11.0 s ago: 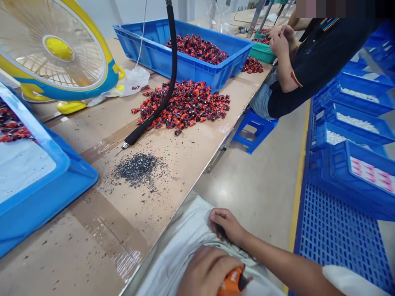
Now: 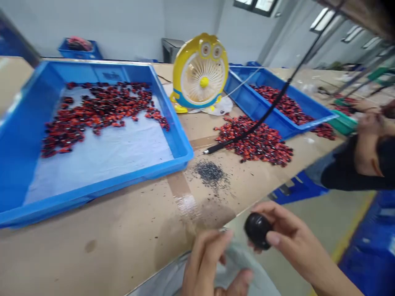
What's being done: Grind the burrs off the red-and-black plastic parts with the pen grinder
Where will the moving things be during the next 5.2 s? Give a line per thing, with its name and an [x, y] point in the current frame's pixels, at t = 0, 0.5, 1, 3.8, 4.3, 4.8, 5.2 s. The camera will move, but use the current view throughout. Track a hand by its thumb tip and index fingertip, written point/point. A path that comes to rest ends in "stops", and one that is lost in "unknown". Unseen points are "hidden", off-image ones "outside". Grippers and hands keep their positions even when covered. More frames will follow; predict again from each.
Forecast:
black earbud case: [258, 230] [240, 250] [226, 257] hidden hidden hidden hidden
left hand: [237, 264]/[225, 232] [233, 286]/[220, 291] [222, 249]/[222, 249] unknown
right hand: [261, 232]/[249, 215] [233, 246]/[231, 243] [233, 276]/[218, 267] outside unknown

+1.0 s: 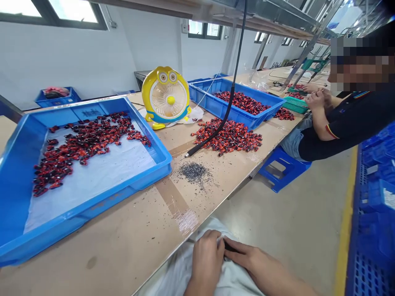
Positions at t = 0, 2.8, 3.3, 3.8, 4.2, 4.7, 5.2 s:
right hand: [235, 260]/[220, 257] outside unknown

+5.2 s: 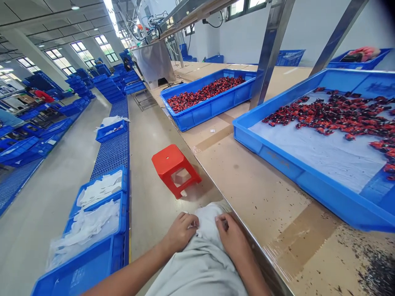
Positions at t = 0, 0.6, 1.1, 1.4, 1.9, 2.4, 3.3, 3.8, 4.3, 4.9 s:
blue smartphone: hidden hidden hidden [200, 239] [196, 232] [193, 235] [188, 242] [182, 247] [183, 250] [169, 256]
left hand: [200, 231]/[200, 225] [206, 234]/[206, 228] [209, 243]/[208, 240] [199, 243]/[197, 244] [197, 226]/[195, 227] [195, 228]/[193, 228] [187, 249]/[188, 241] [179, 256]/[180, 248] [186, 257]/[184, 256] [149, 260]/[155, 259]
right hand: [213, 221]/[215, 218] [209, 223]/[212, 216] [206, 236]/[205, 228] [201, 243]/[203, 241] [197, 237]/[198, 233] unknown

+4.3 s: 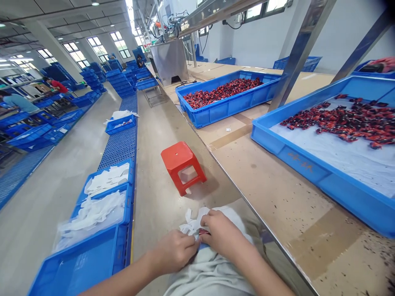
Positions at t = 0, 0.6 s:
blue smartphone: [196, 241] [185, 245]
left hand: [200, 248]/[197, 247] [166, 246]/[171, 246]
right hand: [199, 231]/[203, 227] [215, 246]/[200, 233]

